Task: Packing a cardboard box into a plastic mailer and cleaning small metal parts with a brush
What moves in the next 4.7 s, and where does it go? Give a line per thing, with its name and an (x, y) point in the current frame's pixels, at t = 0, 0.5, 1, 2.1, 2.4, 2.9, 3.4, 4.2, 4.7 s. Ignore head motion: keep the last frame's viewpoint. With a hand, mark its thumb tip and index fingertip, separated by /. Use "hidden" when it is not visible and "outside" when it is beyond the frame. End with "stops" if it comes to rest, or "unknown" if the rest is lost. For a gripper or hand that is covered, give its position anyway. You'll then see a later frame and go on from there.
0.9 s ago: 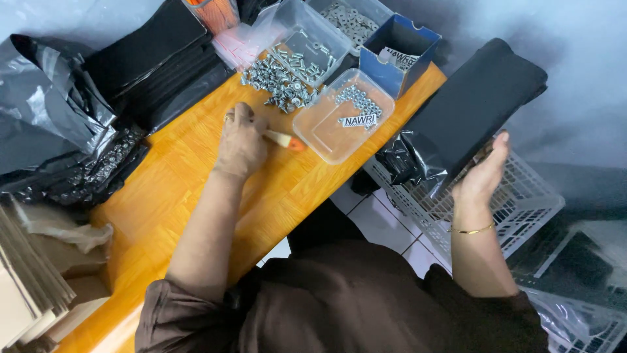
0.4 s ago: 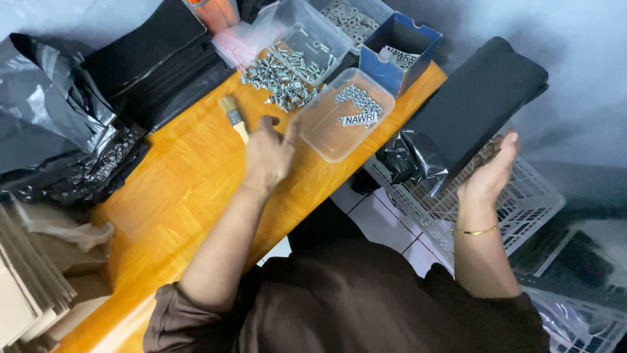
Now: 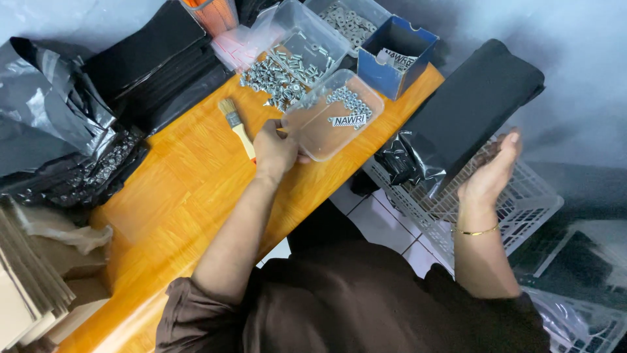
clear plastic tray of small nuts: (332, 115) (335, 109) (335, 109) (326, 120) (328, 121) (321, 122) (322, 128) (336, 121) (335, 120)
NAWRI label sticker: (349, 121) (352, 114) (350, 115) (345, 127) (347, 128) (337, 129) (341, 133) (389, 45) hidden
left hand: (295, 127)/(290, 128) (305, 127)/(290, 123) (314, 151)/(285, 133) (288, 167)/(268, 137) (290, 168)/(271, 138) (284, 168)/(264, 138) (294, 169)/(278, 141) (317, 154)/(294, 145) (311, 154)/(285, 138)
right hand: (513, 138)/(499, 145) (506, 139)/(540, 126) (477, 118)/(500, 106) (381, 118)/(362, 116) (379, 119)/(361, 122) (357, 137)/(359, 121) (337, 143)/(339, 134) (408, 15)/(406, 4) (369, 64)/(374, 66)

